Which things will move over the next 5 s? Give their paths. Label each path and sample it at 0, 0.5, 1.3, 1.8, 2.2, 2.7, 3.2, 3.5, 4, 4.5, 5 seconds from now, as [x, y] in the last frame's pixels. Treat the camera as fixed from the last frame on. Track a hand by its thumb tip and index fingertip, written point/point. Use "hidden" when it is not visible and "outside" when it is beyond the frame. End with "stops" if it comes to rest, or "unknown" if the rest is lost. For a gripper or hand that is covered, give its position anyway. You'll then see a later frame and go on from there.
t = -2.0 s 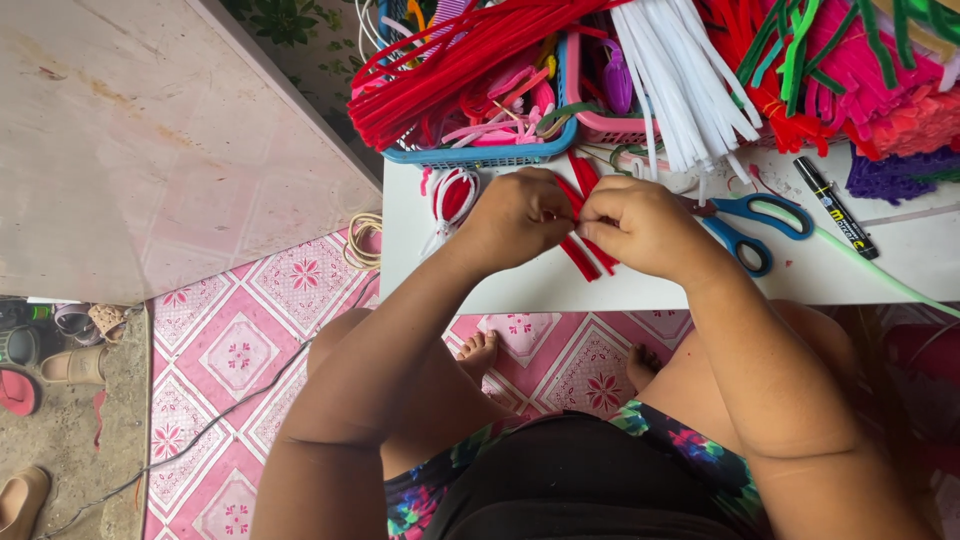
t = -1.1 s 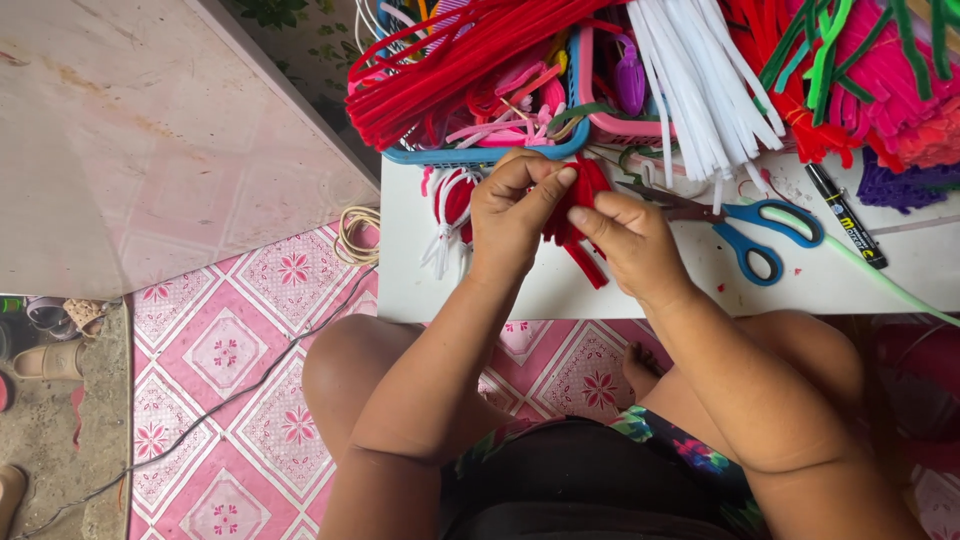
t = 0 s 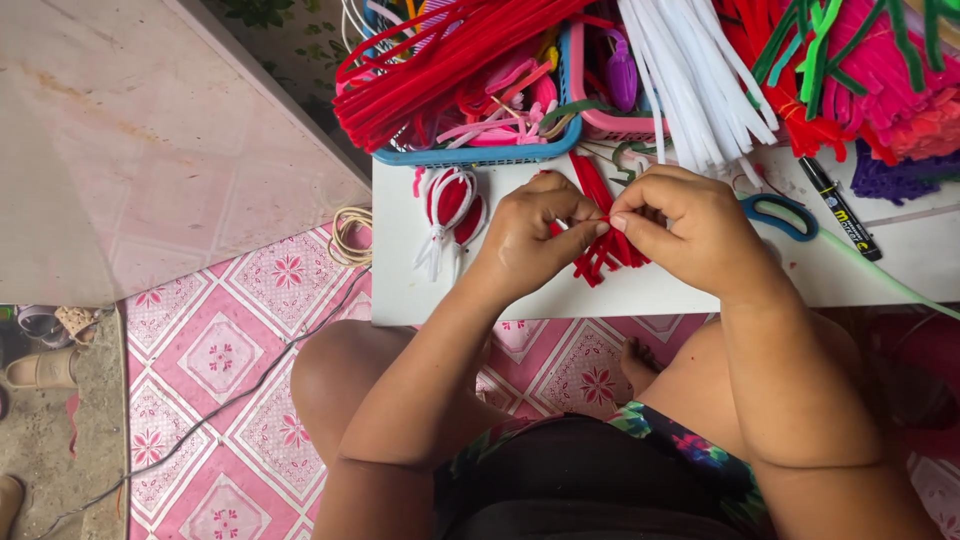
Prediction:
red pipe-cleaner petal: [600, 228] [603, 214] [586, 211] [592, 218] [607, 256] [575, 249] [560, 225] [547, 224] [496, 188] [494, 189] [520, 203]
white pipe cleaner: hidden hidden hidden hidden hidden hidden hidden outside [589, 209] [561, 232] [533, 214]
left hand: [600, 224]/[597, 225] [598, 211]/[593, 214] [585, 195]/[580, 198] [620, 229]/[610, 272] [620, 266]/[632, 265] [590, 260]/[601, 264] [573, 236]/[584, 244] [560, 234]/[577, 231] [515, 191]/[515, 222] [515, 188]/[535, 169] [525, 200]/[538, 182]
right hand: [623, 213]/[617, 212] [618, 197]/[617, 203] [550, 242]/[541, 253] [571, 260]/[564, 285] [616, 240]/[609, 239] outside outside outside [620, 232]/[616, 210] [581, 248]/[578, 241] [548, 229]/[547, 208]

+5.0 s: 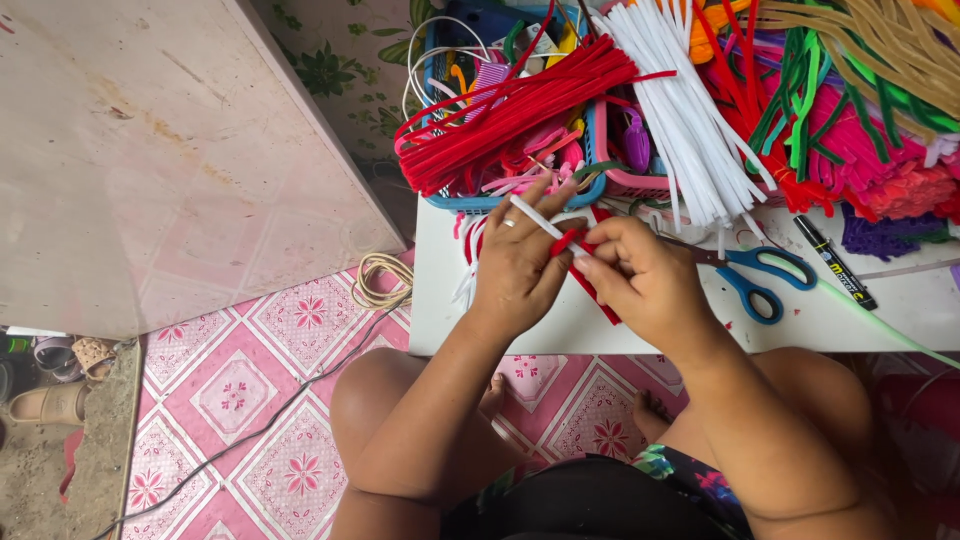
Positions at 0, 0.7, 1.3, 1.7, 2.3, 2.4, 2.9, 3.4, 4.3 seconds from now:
red pipe-cleaner petal: [567, 240] [552, 251] [587, 276] [594, 285] [616, 298] [618, 304] [621, 319] [601, 348] [590, 315]
white pipe cleaner: [578, 251] [619, 320] [610, 329] [612, 331] [631, 295] [642, 273] [646, 311] [633, 334] [616, 311]
left hand: [572, 238]/[583, 223] [552, 254]/[538, 265] [590, 289]/[581, 282] [593, 296]/[587, 290] [607, 309]/[604, 304] [619, 314]/[609, 317] [619, 333]/[603, 339] [619, 356]/[585, 368] [614, 311]/[618, 311]
right hand: [591, 264]/[591, 246] [716, 248]/[697, 247] [588, 245]/[575, 228] [595, 240]/[579, 240] [684, 178]/[662, 174] [729, 150]/[704, 151] [636, 326]/[632, 295] [635, 335]/[636, 331] [627, 305]/[629, 304]

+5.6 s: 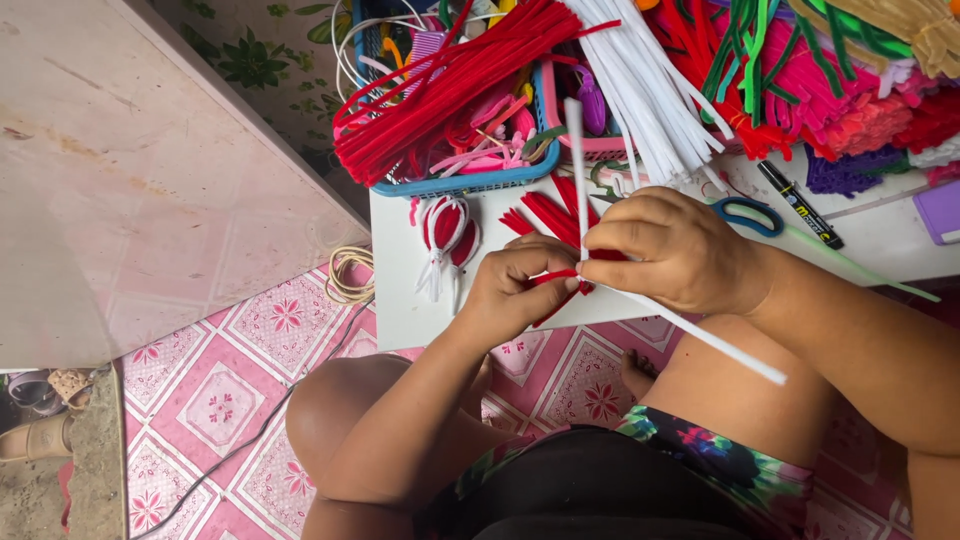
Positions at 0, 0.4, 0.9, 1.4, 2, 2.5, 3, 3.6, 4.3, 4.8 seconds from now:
red pipe-cleaner petal: [555, 285] [578, 272] [570, 265] [574, 247] [577, 252] [573, 224] [569, 217] [566, 224] [558, 259] [552, 286]
white pipe cleaner: [585, 272] [580, 250] [576, 245] [575, 230] [578, 231] [571, 194] [571, 183] [562, 195] [556, 254] [551, 300]
left hand: [582, 282]/[579, 288] [579, 264]/[572, 267] [571, 254]/[558, 254] [561, 246]/[541, 237] [557, 250]/[550, 251] [556, 236]/[550, 235] [567, 228]/[559, 230] [527, 208]/[528, 182] [557, 273]/[554, 271] [583, 266]/[595, 285]
right hand: [596, 263]/[584, 267] [588, 247]/[597, 245] [591, 242]/[589, 242] [582, 233]/[578, 232] [591, 229]/[587, 236] [589, 209]/[571, 195] [540, 250]/[531, 271] [556, 258]/[557, 290] [594, 258]/[608, 264] [585, 244]/[556, 238]

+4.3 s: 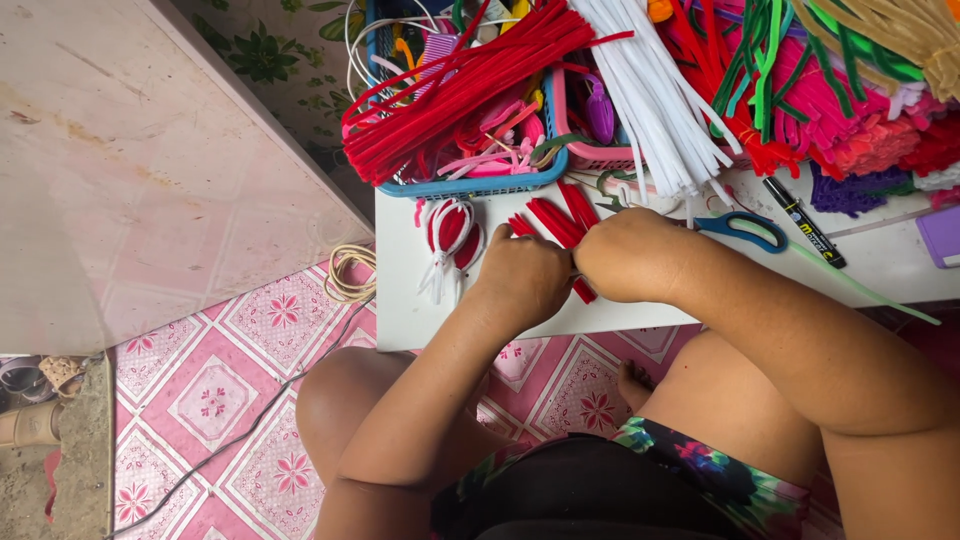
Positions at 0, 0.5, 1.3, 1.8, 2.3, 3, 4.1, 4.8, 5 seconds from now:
red pipe-cleaner petal: [565, 267] [558, 294] [552, 287] [550, 276] [548, 273] hidden hidden hidden hidden
white pipe cleaner: [563, 262] [556, 308] [555, 302] [562, 281] [567, 262] [578, 226] hidden [596, 250] [605, 253]
left hand: [561, 280]/[558, 279] [589, 276]/[601, 295] [581, 266]/[584, 275] [583, 255]/[586, 258] [578, 247]/[584, 267] [573, 239]/[566, 250] [592, 263]/[579, 281] [593, 253]/[581, 258] [599, 263]/[590, 262]
right hand: [599, 267]/[613, 274] [593, 254]/[564, 246] [579, 249]/[590, 252] [580, 238]/[577, 233] [613, 204]/[613, 205] [609, 235]/[623, 234] [571, 249]/[600, 247] [593, 222]/[610, 228] [606, 225]/[615, 229]

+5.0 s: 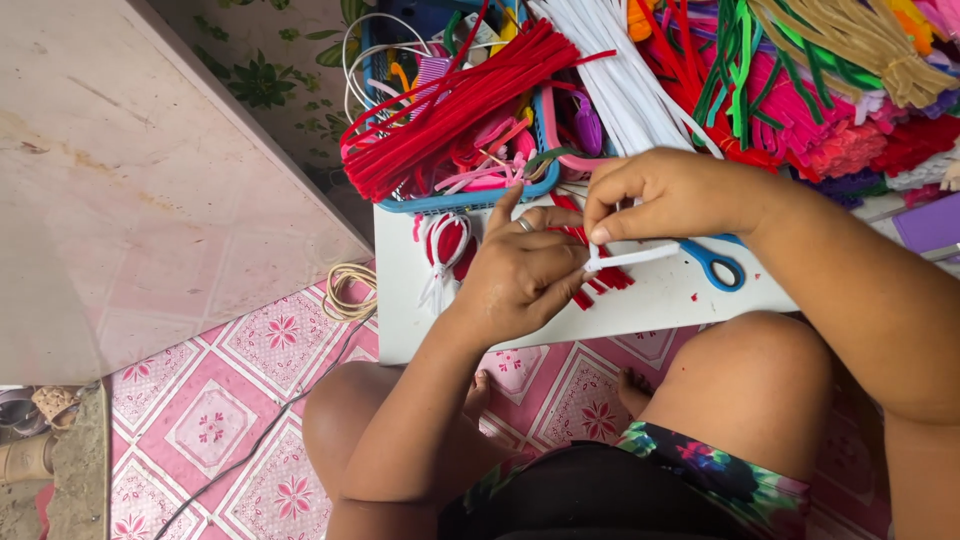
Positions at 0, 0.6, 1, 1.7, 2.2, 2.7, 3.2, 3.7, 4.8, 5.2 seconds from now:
red pipe-cleaner petal: hidden hidden [556, 288] [552, 241] [549, 209] [578, 252] [584, 283] [522, 220] [459, 259] [465, 259]
white pipe cleaner: [595, 262] [577, 246] [576, 257] [553, 213] [540, 187] [571, 225] [584, 251] [506, 204] [464, 280] [480, 283]
left hand: [589, 272]/[582, 271] [581, 250]/[578, 265] [584, 259]/[587, 267] [579, 229]/[582, 228] [566, 227]/[565, 215] [580, 260]/[582, 259] [591, 286]/[592, 281] [527, 233]/[525, 229] [460, 221]/[461, 206] [586, 127]/[591, 119]
right hand: [595, 236]/[604, 239] [579, 225]/[582, 226] [579, 239]/[588, 232] [582, 263]/[567, 253] [561, 263]/[570, 261] [592, 237]/[604, 244] [604, 251]/[586, 247] [596, 220]/[569, 201] [612, 191]/[604, 184] [650, 177]/[656, 155]

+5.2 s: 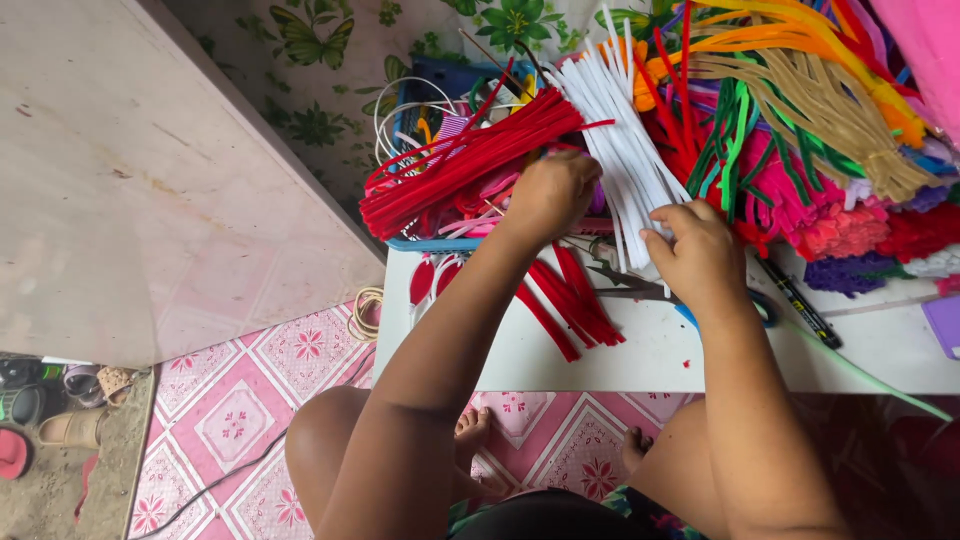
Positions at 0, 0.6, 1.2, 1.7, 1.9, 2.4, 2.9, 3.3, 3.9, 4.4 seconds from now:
white pipe cleaner: [449, 327] [466, 336] [466, 336] [466, 336] [466, 336] [466, 336] hidden hidden hidden hidden
long red pipe cleaner: hidden hidden [496, 121] [513, 222] [478, 244] [536, 219] [541, 139] [513, 173] [499, 148] [481, 187]
left hand: [590, 185]/[596, 178] [517, 161]/[513, 156] [507, 151]/[505, 126] [563, 225]/[575, 207] [533, 240]/[550, 226] [375, 235]/[385, 226] [549, 250]/[548, 243] [561, 268]/[555, 260] [588, 258]/[580, 247] [545, 267]/[549, 243]
right hand: [648, 238]/[654, 218] [649, 231]/[651, 223] [648, 234]/[649, 224] [642, 232]/[641, 203] [622, 254]/[610, 247] [709, 226]/[687, 212] [592, 245]/[592, 241] [574, 270]/[575, 266] [585, 268]/[584, 287] [592, 302]/[585, 313]

